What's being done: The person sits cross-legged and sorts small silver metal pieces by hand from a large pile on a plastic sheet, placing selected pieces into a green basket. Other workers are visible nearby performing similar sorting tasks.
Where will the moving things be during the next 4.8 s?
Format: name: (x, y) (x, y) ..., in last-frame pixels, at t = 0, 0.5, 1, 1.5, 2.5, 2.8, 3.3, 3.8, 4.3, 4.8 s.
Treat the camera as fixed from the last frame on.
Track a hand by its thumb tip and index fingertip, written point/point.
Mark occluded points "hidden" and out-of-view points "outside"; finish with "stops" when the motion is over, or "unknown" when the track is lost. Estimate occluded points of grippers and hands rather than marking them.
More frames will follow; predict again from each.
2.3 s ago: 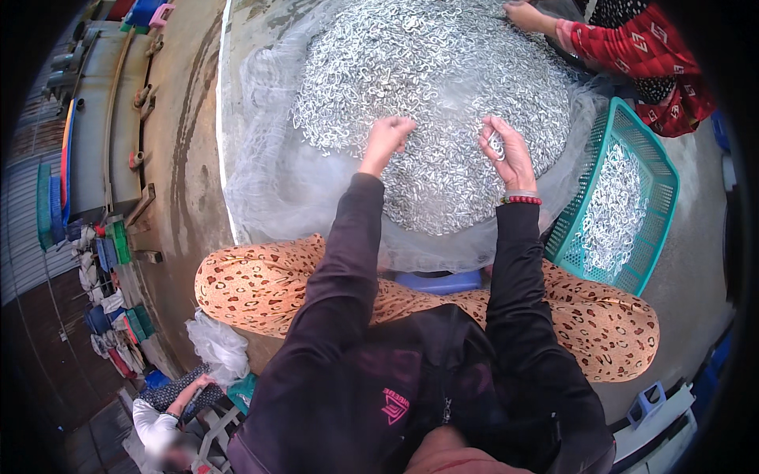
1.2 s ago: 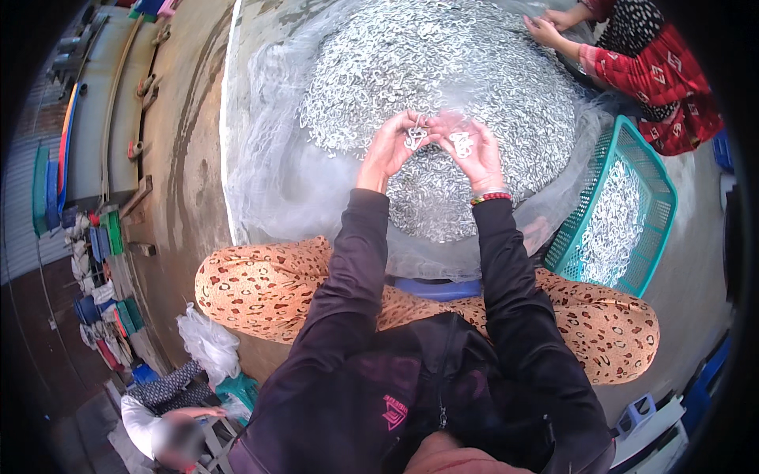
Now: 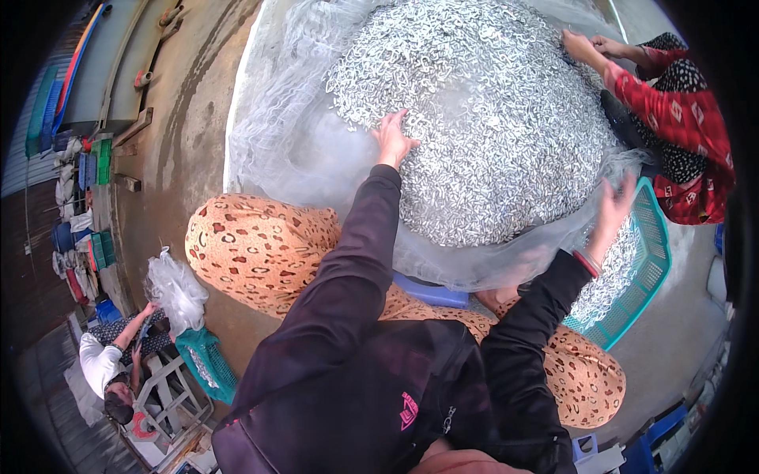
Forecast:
handful of small silver pieces: hidden hidden hidden hidden (502, 170) (499, 165) (495, 155) (499, 156) (505, 154) (516, 144)
left hand: (418, 142)/(402, 111) (449, 148)/(456, 131) (469, 139)/(472, 139) (462, 145)/(466, 141) (435, 156)/(433, 154) (444, 173)/(433, 169) (460, 142)/(462, 137) (434, 144)/(424, 148) (420, 127)/(419, 136) (459, 147)/(454, 145)
right hand: (599, 181)/(624, 171) (478, 153)/(484, 130) (503, 165)/(499, 146) (497, 161)/(493, 143) (498, 158)/(492, 147) (496, 154)/(498, 152) (497, 143)/(494, 139) (508, 141)/(498, 130) (510, 142)/(500, 130) (517, 151)/(513, 129)

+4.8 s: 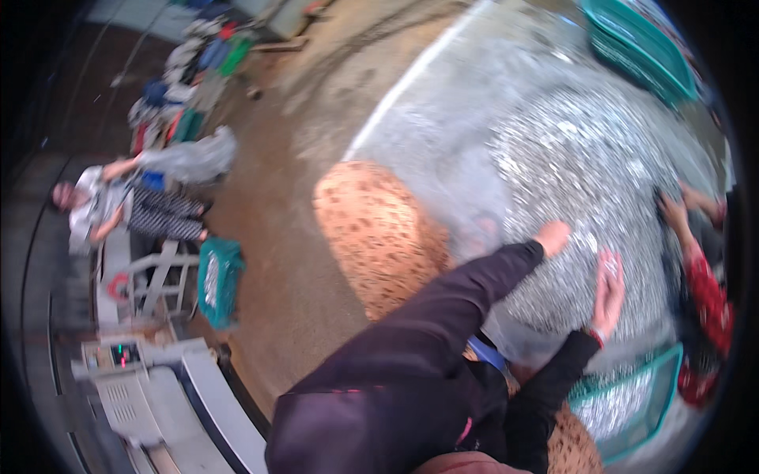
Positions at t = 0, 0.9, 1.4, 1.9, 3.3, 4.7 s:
handful of small silver pieces: (612, 265) (621, 284) hidden hidden hidden hidden
left hand: (565, 241)/(562, 237) (555, 240)/(550, 230) (580, 231)/(581, 229) (575, 240)/(572, 237) (585, 236)/(587, 230) (564, 230)/(556, 221)
right hand: (610, 271)/(616, 252) (635, 284)/(629, 268) (579, 260)/(581, 262) (605, 261)/(602, 269) (622, 288)/(628, 281) (587, 260)/(598, 250)

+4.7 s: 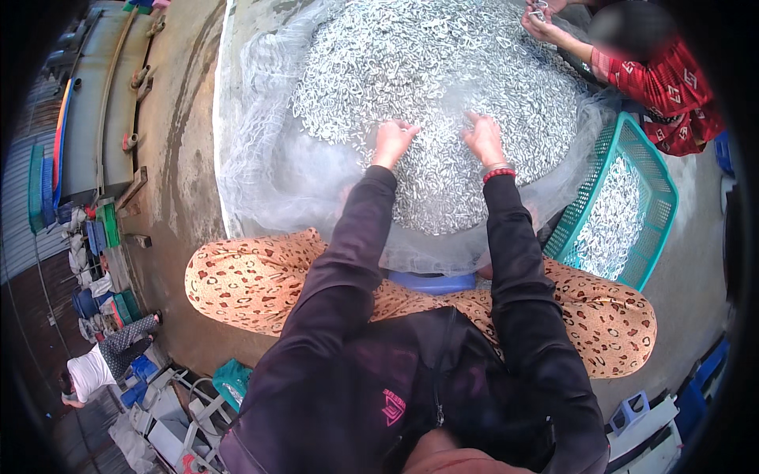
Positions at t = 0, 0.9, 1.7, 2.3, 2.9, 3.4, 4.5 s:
handful of small silver pieces: hidden hidden hidden (418, 114) (422, 118) (397, 125) hidden
left hand: (419, 130)/(407, 130) (422, 118)/(427, 114) (416, 120)/(418, 115) (438, 107)/(430, 91) (434, 104)/(426, 86) (400, 107)/(406, 101) (415, 121)/(417, 117)
right hand: (462, 132)/(464, 115) (457, 120)/(460, 114) (430, 114)/(427, 108) (449, 108)/(446, 102) (447, 92)/(449, 89) (483, 89)/(477, 83) (486, 130)/(475, 127)

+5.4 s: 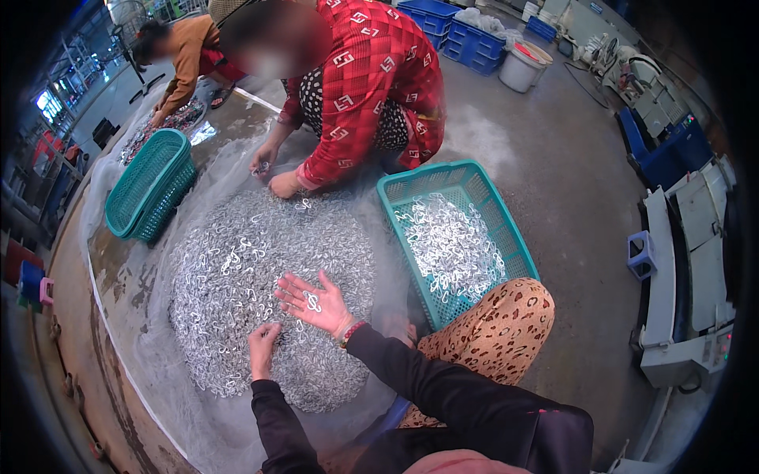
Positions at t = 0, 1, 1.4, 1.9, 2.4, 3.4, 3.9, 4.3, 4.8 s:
handful of small silver pieces: (312, 301) hidden hidden hidden hidden (298, 296) (387, 254) (459, 218) hidden
handful of small silver pieces: hidden hidden hidden hidden (250, 354) (253, 380) hidden hidden hidden
left hand: (274, 326)/(276, 327) (285, 331)/(281, 327) (268, 341)/(266, 344) (281, 335)/(282, 336) (240, 342)/(243, 333) (252, 364)/(242, 358) (323, 293)/(320, 276) (213, 374)/(208, 367) (220, 379)/(211, 389)
right hand: (318, 271)/(287, 277) (305, 313)/(308, 308) (303, 328)/(307, 327) (306, 331)/(311, 327) (304, 318)/(310, 319) (296, 293)/(288, 291) (328, 280)/(311, 283) (454, 206)/(449, 196) (312, 271)/(305, 248)

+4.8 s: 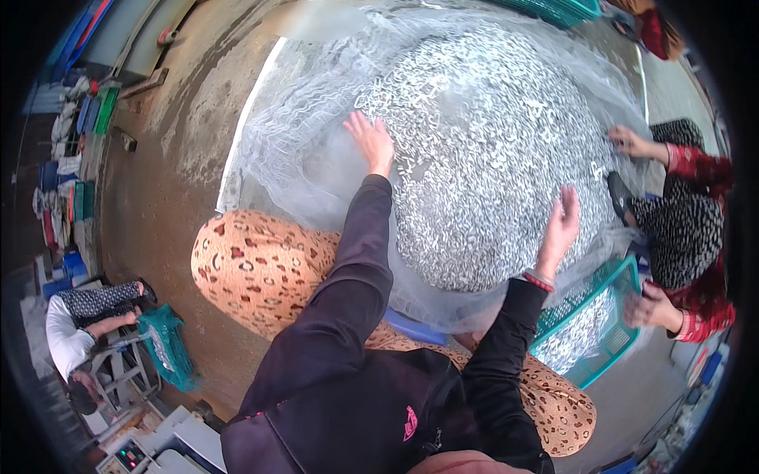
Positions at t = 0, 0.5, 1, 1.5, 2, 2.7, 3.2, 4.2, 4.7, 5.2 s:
handful of small silver pieces: hidden hidden hidden hidden (509, 211) (524, 201) (509, 198) hidden hidden hidden
left hand: (379, 119)/(357, 112) (426, 149)/(410, 137) (495, 198)/(497, 189) (479, 186)/(479, 188) (487, 211)/(485, 194) (476, 175)/(484, 169) (498, 196)/(492, 193) (493, 184)/(488, 193) (499, 188)/(495, 196) (499, 191)/(498, 197)
right hand: (557, 205)/(574, 191) (482, 177)/(504, 164) (509, 224)/(507, 199) (515, 209)/(509, 196) (526, 206)/(516, 189) (538, 203)/(529, 183) (520, 197)/(518, 179) (513, 197)/(510, 195) (519, 191)/(515, 190) (520, 193)/(517, 188)

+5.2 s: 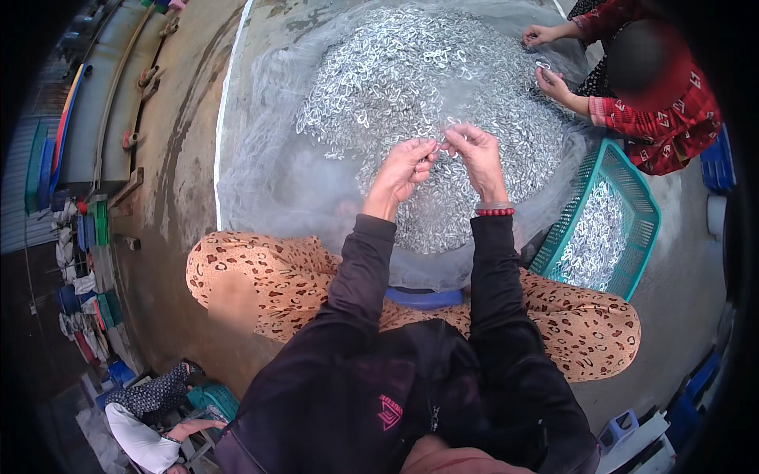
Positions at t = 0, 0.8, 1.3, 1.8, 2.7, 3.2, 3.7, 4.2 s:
left hand: (430, 142)/(434, 147) (410, 136)/(411, 139) (421, 157)/(412, 157) (437, 138)/(433, 132) (456, 154)/(450, 149) (482, 168)/(478, 164) (458, 161)/(449, 161) (453, 163)/(444, 164)
right hand: (448, 133)/(445, 131) (462, 129)/(454, 122) (465, 186)/(478, 182) (460, 138)/(456, 132) (462, 132)/(464, 131) (495, 147)/(508, 135) (466, 147)/(465, 146) (461, 146)/(460, 147)

